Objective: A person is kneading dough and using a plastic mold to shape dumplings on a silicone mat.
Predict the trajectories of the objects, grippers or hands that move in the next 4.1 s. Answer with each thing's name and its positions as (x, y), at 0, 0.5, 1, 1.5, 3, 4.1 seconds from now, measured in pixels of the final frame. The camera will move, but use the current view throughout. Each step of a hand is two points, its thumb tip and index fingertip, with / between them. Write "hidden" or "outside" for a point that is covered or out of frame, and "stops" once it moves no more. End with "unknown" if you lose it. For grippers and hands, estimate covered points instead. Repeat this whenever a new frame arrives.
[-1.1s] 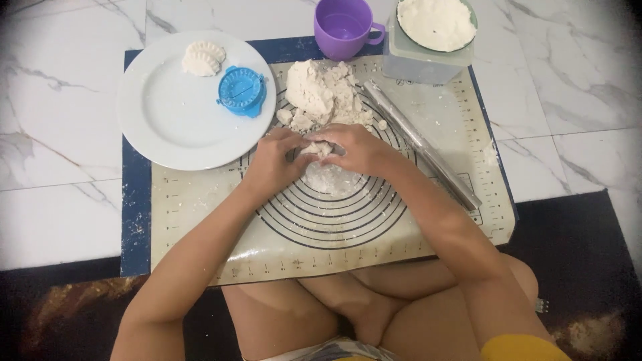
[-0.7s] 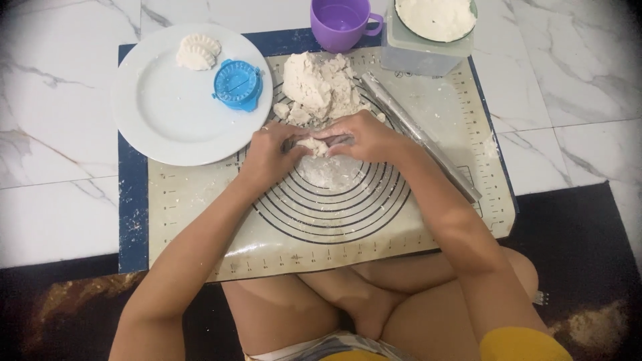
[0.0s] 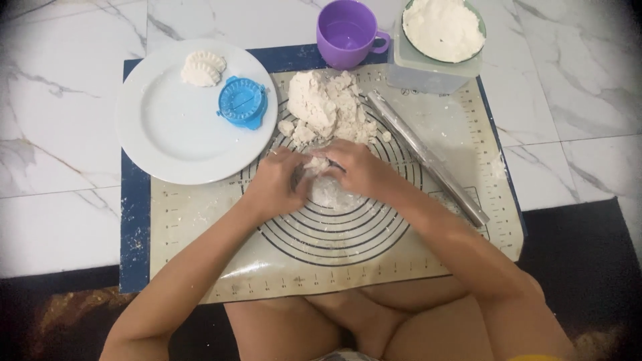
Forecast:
small piece of white dough: (317, 163) (312, 163) (315, 160) (318, 171) (315, 167) (320, 179)
left hand: (310, 178)/(309, 163) (310, 169)/(306, 164) (312, 168)/(308, 165) (316, 180)/(308, 164) (311, 172)/(313, 165) (322, 189)/(315, 171)
right hand: (317, 175)/(313, 155) (317, 164)/(312, 155) (319, 160)/(319, 156) (331, 180)/(321, 163) (322, 164)/(318, 160) (327, 187)/(331, 171)

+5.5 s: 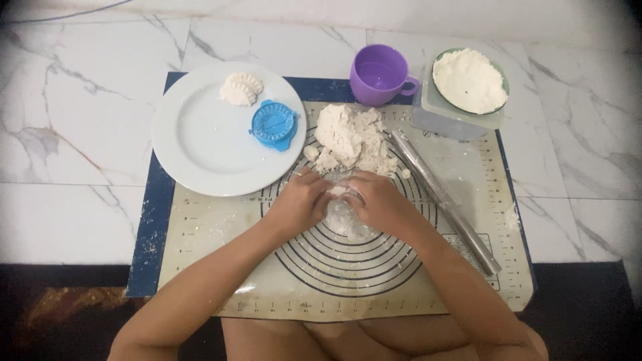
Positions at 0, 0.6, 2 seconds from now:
small piece of white dough: (338, 191) (343, 203) (334, 204)
left hand: (332, 193)/(332, 190) (330, 198)/(330, 189) (340, 223)/(333, 187)
right hand: (343, 194)/(342, 188) (352, 219)/(348, 192) (343, 216)/(342, 185)

